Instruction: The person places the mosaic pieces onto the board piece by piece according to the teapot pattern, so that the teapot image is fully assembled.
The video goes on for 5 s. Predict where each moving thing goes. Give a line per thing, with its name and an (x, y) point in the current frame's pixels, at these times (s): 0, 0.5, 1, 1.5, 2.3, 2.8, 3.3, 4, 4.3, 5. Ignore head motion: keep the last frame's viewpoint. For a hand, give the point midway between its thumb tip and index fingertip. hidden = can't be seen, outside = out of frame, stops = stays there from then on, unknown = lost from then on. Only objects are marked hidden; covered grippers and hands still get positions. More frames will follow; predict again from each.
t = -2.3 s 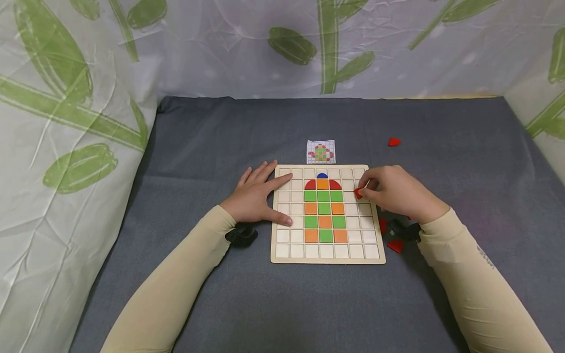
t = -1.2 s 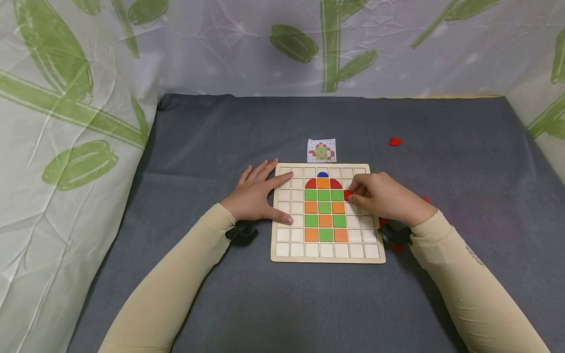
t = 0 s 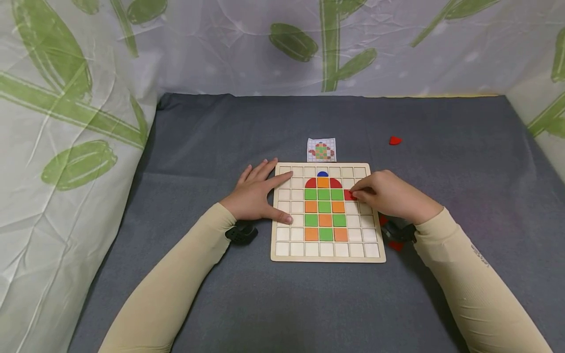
red quarter-circle mosaic piece: hidden hidden (393, 201) (389, 200) (378, 201) (368, 204) (363, 207) stops
right hand: (344, 196) (351, 194) (376, 194) (379, 202) (370, 200) (360, 205) (355, 208) (362, 210) (372, 222) (374, 224)

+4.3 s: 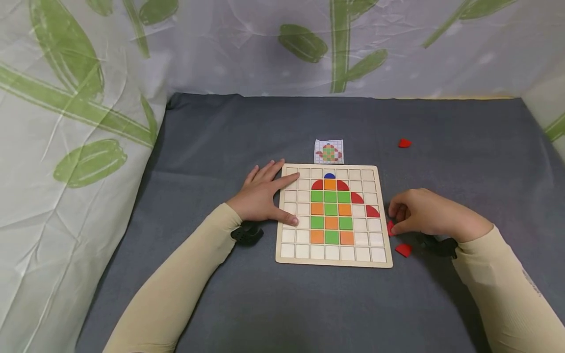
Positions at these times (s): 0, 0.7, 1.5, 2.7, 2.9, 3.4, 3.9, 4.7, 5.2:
red quarter-circle mosaic piece: (391, 228) (392, 226) (383, 227) (379, 229) (376, 225) (381, 224) (378, 228) (376, 226) (373, 223)
right hand: (380, 226) (382, 228) (372, 230) (369, 233) (368, 231) (381, 231) (374, 236) (365, 231) (362, 228)

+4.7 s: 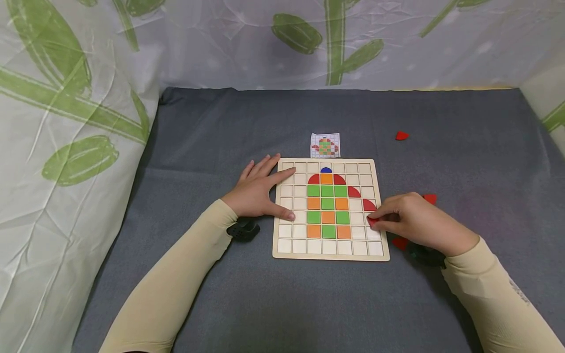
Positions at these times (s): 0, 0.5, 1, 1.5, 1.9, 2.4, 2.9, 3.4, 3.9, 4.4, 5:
red quarter-circle mosaic piece: (400, 243) (400, 243) (400, 243) (400, 243) (400, 245) (396, 237) (371, 232) (358, 236) (358, 236) (357, 234) (356, 231)
right hand: (362, 225) (359, 221) (373, 230) (385, 242) (389, 248) (386, 240) (365, 233) (353, 238) stops

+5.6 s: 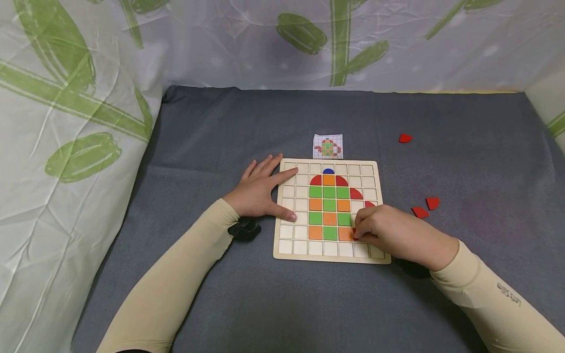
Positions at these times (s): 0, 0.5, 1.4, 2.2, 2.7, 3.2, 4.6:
red quarter-circle mosaic piece: (420, 212) hidden hidden (404, 211) (403, 212) (404, 212) (336, 208)
right hand: (348, 241) (364, 221) (408, 207) (395, 208) (389, 215) (391, 215) (328, 212)

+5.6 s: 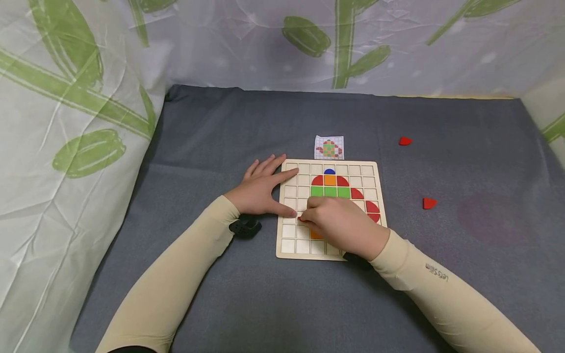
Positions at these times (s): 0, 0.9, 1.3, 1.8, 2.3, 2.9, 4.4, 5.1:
red quarter-circle mosaic piece: (404, 141) (404, 141) (404, 141) (404, 141) (404, 141) (404, 141) (395, 152) (375, 155)
right hand: (296, 224) (297, 223) (296, 221) (301, 222) (333, 189) (367, 159) (384, 154) (368, 157)

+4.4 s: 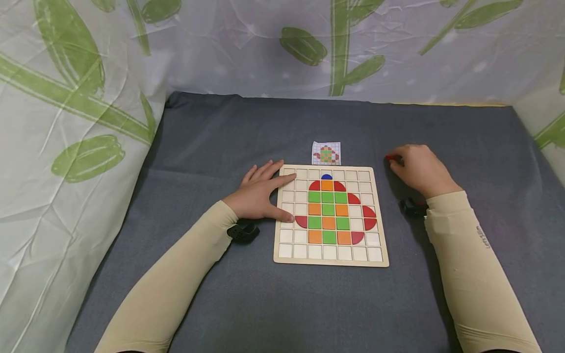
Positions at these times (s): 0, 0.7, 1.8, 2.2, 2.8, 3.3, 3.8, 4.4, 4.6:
red quarter-circle mosaic piece: (391, 158) (371, 161) (306, 207) (302, 209) stops
right hand: (380, 161) (364, 163) (300, 207) (295, 211) (293, 215) (294, 213) (296, 212) (334, 190) (349, 186)

